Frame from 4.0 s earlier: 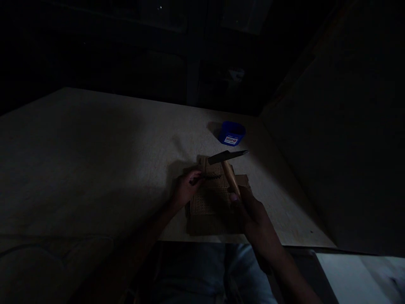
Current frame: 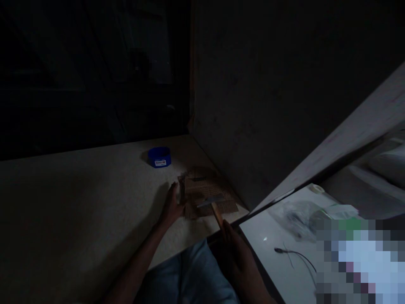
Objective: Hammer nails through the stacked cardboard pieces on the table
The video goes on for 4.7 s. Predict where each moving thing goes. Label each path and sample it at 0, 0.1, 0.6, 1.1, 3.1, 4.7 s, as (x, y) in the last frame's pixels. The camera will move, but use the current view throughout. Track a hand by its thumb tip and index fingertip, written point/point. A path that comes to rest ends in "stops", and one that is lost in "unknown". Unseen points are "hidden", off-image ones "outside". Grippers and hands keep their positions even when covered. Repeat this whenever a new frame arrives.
wooden-handled hammer: (218, 218) (210, 217) (170, 190) hidden (175, 203) outside
left hand: (180, 197)/(174, 184) (174, 198)/(169, 186) (136, 207)/(138, 202) (137, 208)/(140, 203) (184, 248)/(190, 237) outside
right hand: (225, 245)/(222, 222) (217, 245)/(213, 220) (172, 209)/(173, 185) unknown

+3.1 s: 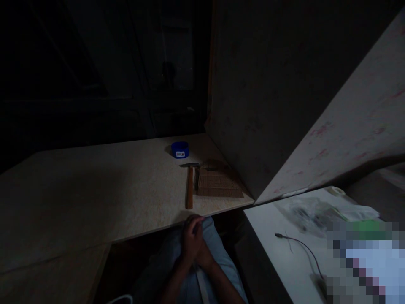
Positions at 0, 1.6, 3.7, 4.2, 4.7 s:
wooden-handled hammer: (190, 183) (89, 218) (89, 224) stops
left hand: (194, 216)/(200, 211) (98, 230)/(94, 233) (198, 182)/(192, 186) (202, 179)/(201, 179) (203, 180)/(200, 181)
right hand: (195, 245)/(197, 238) (192, 241)/(190, 241) (237, 185)/(239, 182) unknown

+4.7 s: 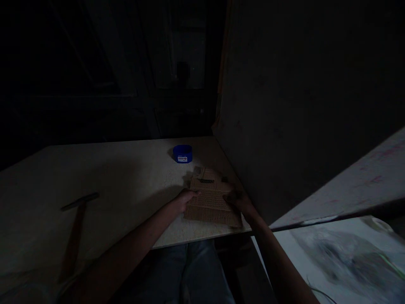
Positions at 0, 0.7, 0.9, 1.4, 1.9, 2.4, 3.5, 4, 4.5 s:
stack of brown cardboard pieces: (213, 199) (37, 265) outside outside outside stops
small bunch of dark nails: (206, 181) outside outside outside outside outside outside outside hidden
left hand: (205, 193)/(202, 194) outside outside outside outside outside outside stops

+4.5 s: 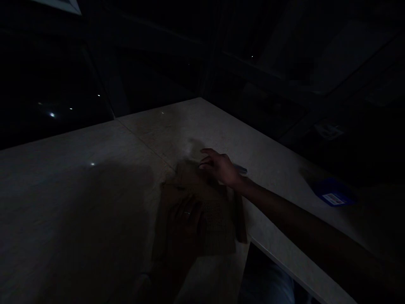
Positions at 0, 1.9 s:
right hand: (202, 167)/(198, 154) (209, 161)/(208, 157)

